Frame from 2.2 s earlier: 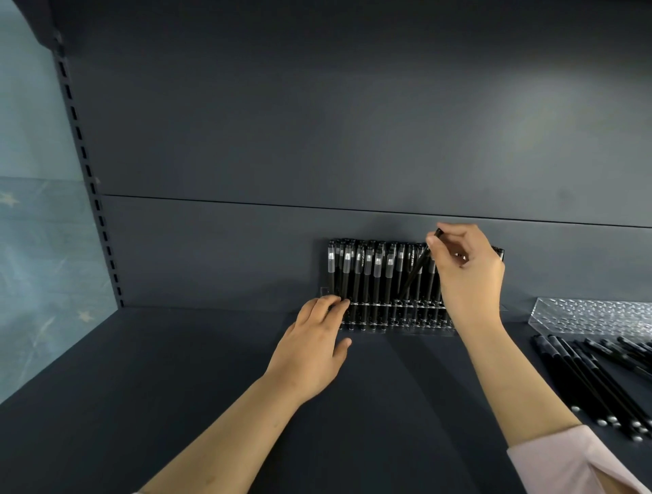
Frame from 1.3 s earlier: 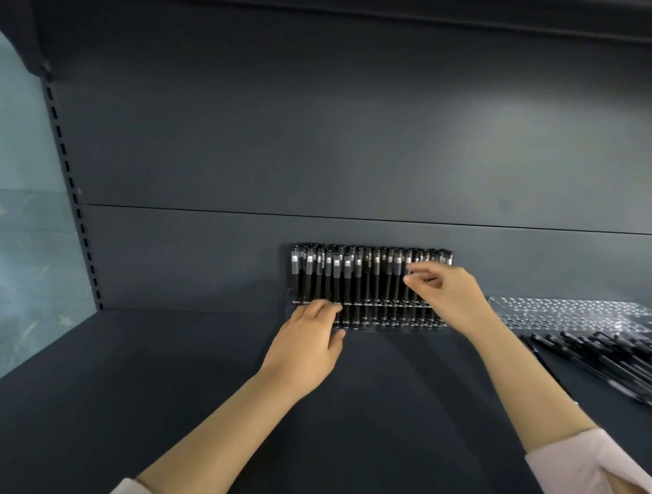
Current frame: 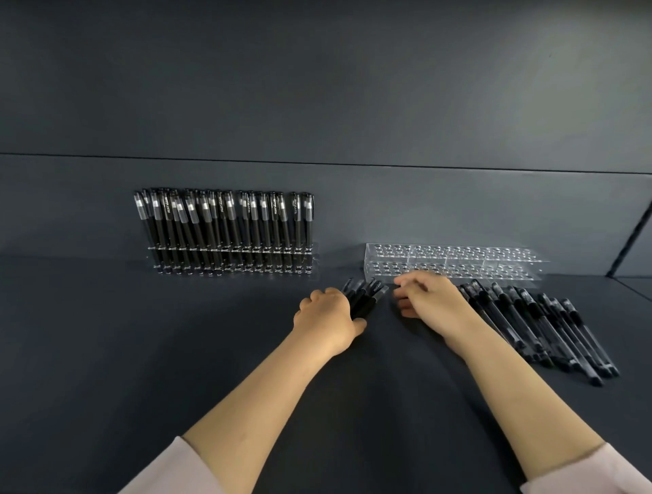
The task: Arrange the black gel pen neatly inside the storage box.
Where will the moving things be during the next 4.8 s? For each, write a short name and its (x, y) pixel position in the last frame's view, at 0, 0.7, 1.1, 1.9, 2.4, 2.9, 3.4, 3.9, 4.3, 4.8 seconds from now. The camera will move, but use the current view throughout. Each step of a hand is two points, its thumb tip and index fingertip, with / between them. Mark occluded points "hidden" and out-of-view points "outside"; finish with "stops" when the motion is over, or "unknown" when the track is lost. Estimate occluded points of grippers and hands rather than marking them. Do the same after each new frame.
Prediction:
bunch of black gel pens: (354, 308) (336, 304) (294, 301) (188, 263) stops
black gel pen: hidden hidden hidden (221, 203) (211, 217) (203, 226) hidden hidden hidden hidden
black gel pen: hidden hidden hidden hidden hidden hidden (199, 245) (214, 214) (222, 228) hidden
left hand: (364, 315)/(329, 294) (335, 322)/(323, 317) (291, 307)/(282, 306) (160, 263)/(174, 260) (158, 252)/(174, 253) (158, 251)/(172, 249) (160, 254)/(172, 252) (158, 251)/(171, 248) stops
right hand: (406, 283)/(391, 282) (384, 279)/(367, 272) (334, 278)/(331, 278) (233, 191)/(239, 161) (218, 205)/(214, 177) (202, 210)/(201, 196) (214, 206)/(218, 199) (224, 184)/(225, 179) (226, 207)/(226, 188) (178, 217)/(173, 214)

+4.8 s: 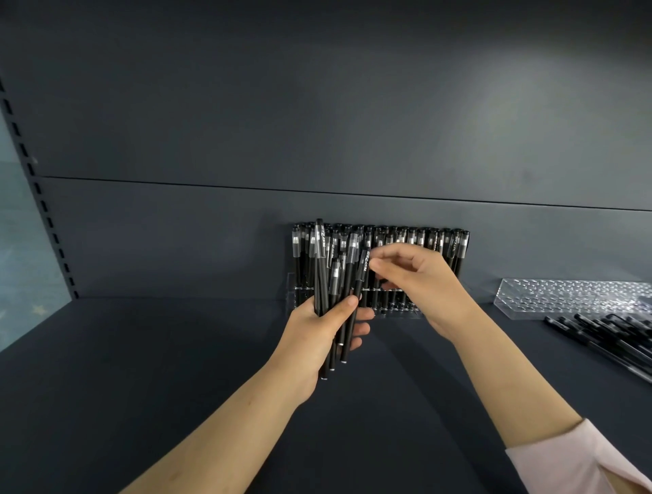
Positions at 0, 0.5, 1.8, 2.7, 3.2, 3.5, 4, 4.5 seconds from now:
black gel pen: (356, 300) (394, 269) (404, 270) hidden hidden hidden hidden hidden
black gel pen: hidden hidden hidden (434, 248) (418, 269) (416, 273) hidden hidden
black gel pen: hidden hidden hidden hidden hidden hidden (359, 310) (440, 249)
left hand: (356, 295)/(357, 293) (346, 297)/(354, 296) (351, 297)/(357, 296) (354, 299)/(360, 299) (350, 293)/(350, 299) (351, 297)/(354, 300) (360, 300)/(370, 298) (358, 306)/(362, 308)
right hand: (372, 260)/(366, 256) (417, 233)/(428, 221) (412, 245)/(410, 229) (450, 230)/(461, 209) (426, 244)/(428, 224) (417, 252)/(419, 229) (377, 264)/(371, 259) (478, 220)/(487, 212)

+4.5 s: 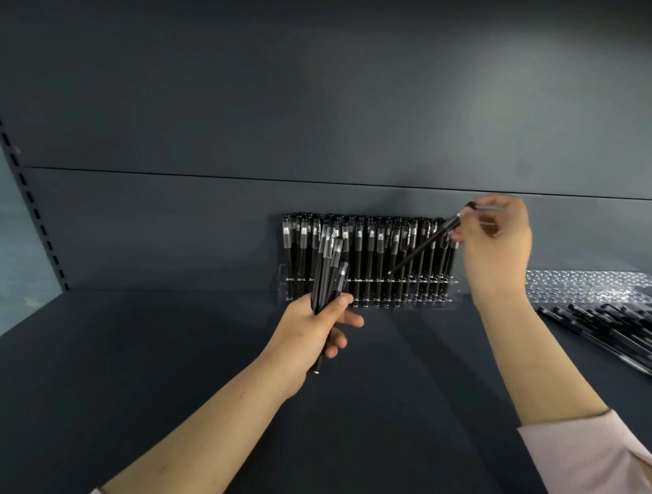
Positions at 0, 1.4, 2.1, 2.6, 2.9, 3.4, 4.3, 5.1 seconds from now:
bunch of black gel pens: (325, 293) (407, 285) (385, 270) (378, 266) (384, 267) (385, 267) (400, 271) (394, 268)
black gel pen: hidden (421, 287) (473, 244) (465, 245) (454, 247) (450, 247) hidden hidden
black gel pen: hidden hidden hidden hidden hidden hidden (436, 264) (465, 248)
left hand: (348, 296)/(352, 298) (426, 278)/(430, 286) (390, 274)/(401, 282) (385, 263)/(395, 279) (386, 268)/(397, 281) (386, 268)/(397, 281) (410, 279)/(420, 282) (390, 266)/(406, 284)
right hand: (470, 209)/(479, 200) (435, 253)/(430, 249) (502, 216)/(505, 211) (487, 219)/(481, 215) (472, 220)/(467, 218) (467, 218)/(461, 215) (451, 229)/(453, 218) (473, 222)/(478, 213)

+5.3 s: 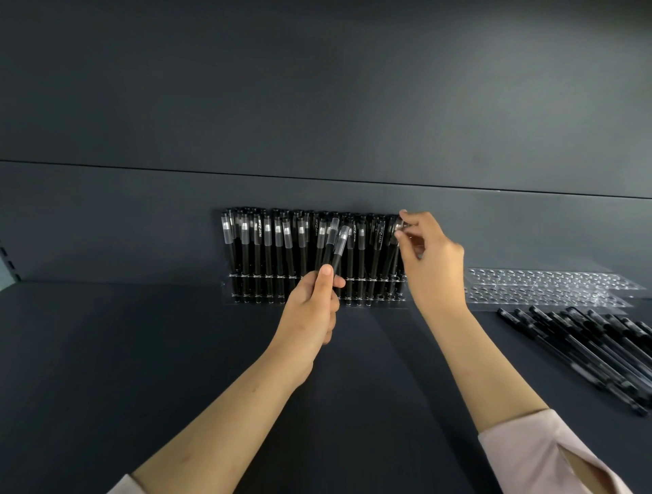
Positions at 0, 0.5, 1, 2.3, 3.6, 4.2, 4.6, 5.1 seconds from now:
bunch of black gel pens: (330, 267) (329, 269) (343, 272) hidden hidden hidden hidden hidden
black gel pen: hidden hidden (385, 254) (397, 260) hidden hidden hidden hidden
black gel pen: hidden hidden hidden (345, 268) (406, 261) stops
left hand: (325, 265)/(344, 285) (325, 275)/(345, 285) (343, 280)/(360, 293) (344, 279)/(364, 282) (279, 269)/(270, 227) (294, 275)/(284, 230) (321, 280)/(321, 253) (505, 353)/(481, 324)
right hand: (401, 231)/(401, 217) (395, 233)/(393, 214) (418, 223)/(423, 214) (404, 234)/(405, 207) (409, 244)/(412, 220) (395, 252)/(409, 217) (420, 292)/(429, 260) (580, 344)/(575, 309)

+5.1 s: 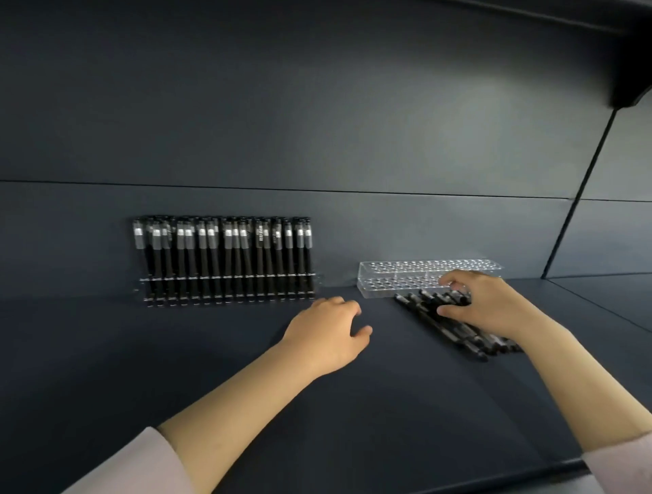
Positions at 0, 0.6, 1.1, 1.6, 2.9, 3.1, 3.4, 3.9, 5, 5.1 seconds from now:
bunch of clear-barrel gel pens: hidden (445, 324) (443, 327) (432, 324) (429, 314) (435, 303) (439, 294) (366, 270) (355, 263) (354, 263)
clear-barrel gel pen: hidden hidden hidden hidden hidden hidden (450, 297) (441, 229) (378, 246) (377, 246)
left hand: (376, 322)/(365, 303) (479, 314)/(411, 298) (466, 318)/(406, 297) (449, 322)/(404, 301) (453, 322)/(405, 298) (472, 311)/(417, 300) (463, 301)/(443, 299) (381, 267)/(380, 267) (370, 256)/(368, 254) (370, 257)/(369, 254)
right hand: (441, 311)/(439, 285) (485, 319)/(469, 301) (485, 309)/(468, 298) (483, 306)/(467, 297) (483, 298)/(473, 295) (481, 283)/(470, 279) (465, 272)/(460, 265) (458, 210)/(472, 200) (383, 221)/(375, 208) (388, 217)/(382, 201)

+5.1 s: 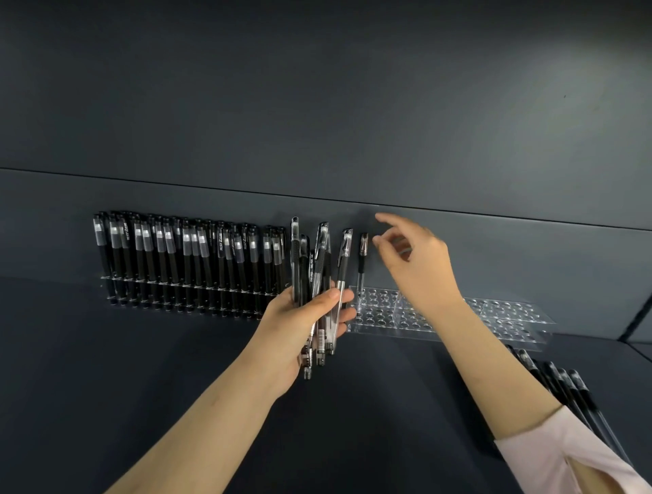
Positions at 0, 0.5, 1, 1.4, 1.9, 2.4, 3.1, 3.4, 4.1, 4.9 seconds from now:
clear-barrel gel pen: hidden (356, 299) (389, 253) (380, 263) (372, 275) stops
clear-barrel gel pen: hidden hidden hidden hidden (343, 280) (381, 268) (408, 261) (404, 257) (395, 255) (386, 273)
left hand: (337, 291)/(342, 285) (348, 303)/(352, 295) (335, 292)/(338, 286) (341, 294)/(342, 287) (341, 297)/(344, 297) (346, 297)/(350, 294) (339, 294)/(345, 290) (347, 293)/(348, 291) (344, 299)/(351, 297) (336, 297)/(345, 291)
right hand: (379, 238)/(375, 217) (376, 249)/(374, 247) (406, 225)/(408, 215) (397, 231)/(393, 220) (388, 244)/(382, 221) (403, 233)/(416, 220) (428, 240)/(435, 225) (418, 238)/(422, 220) (406, 231)/(406, 213) (398, 250)/(396, 232)

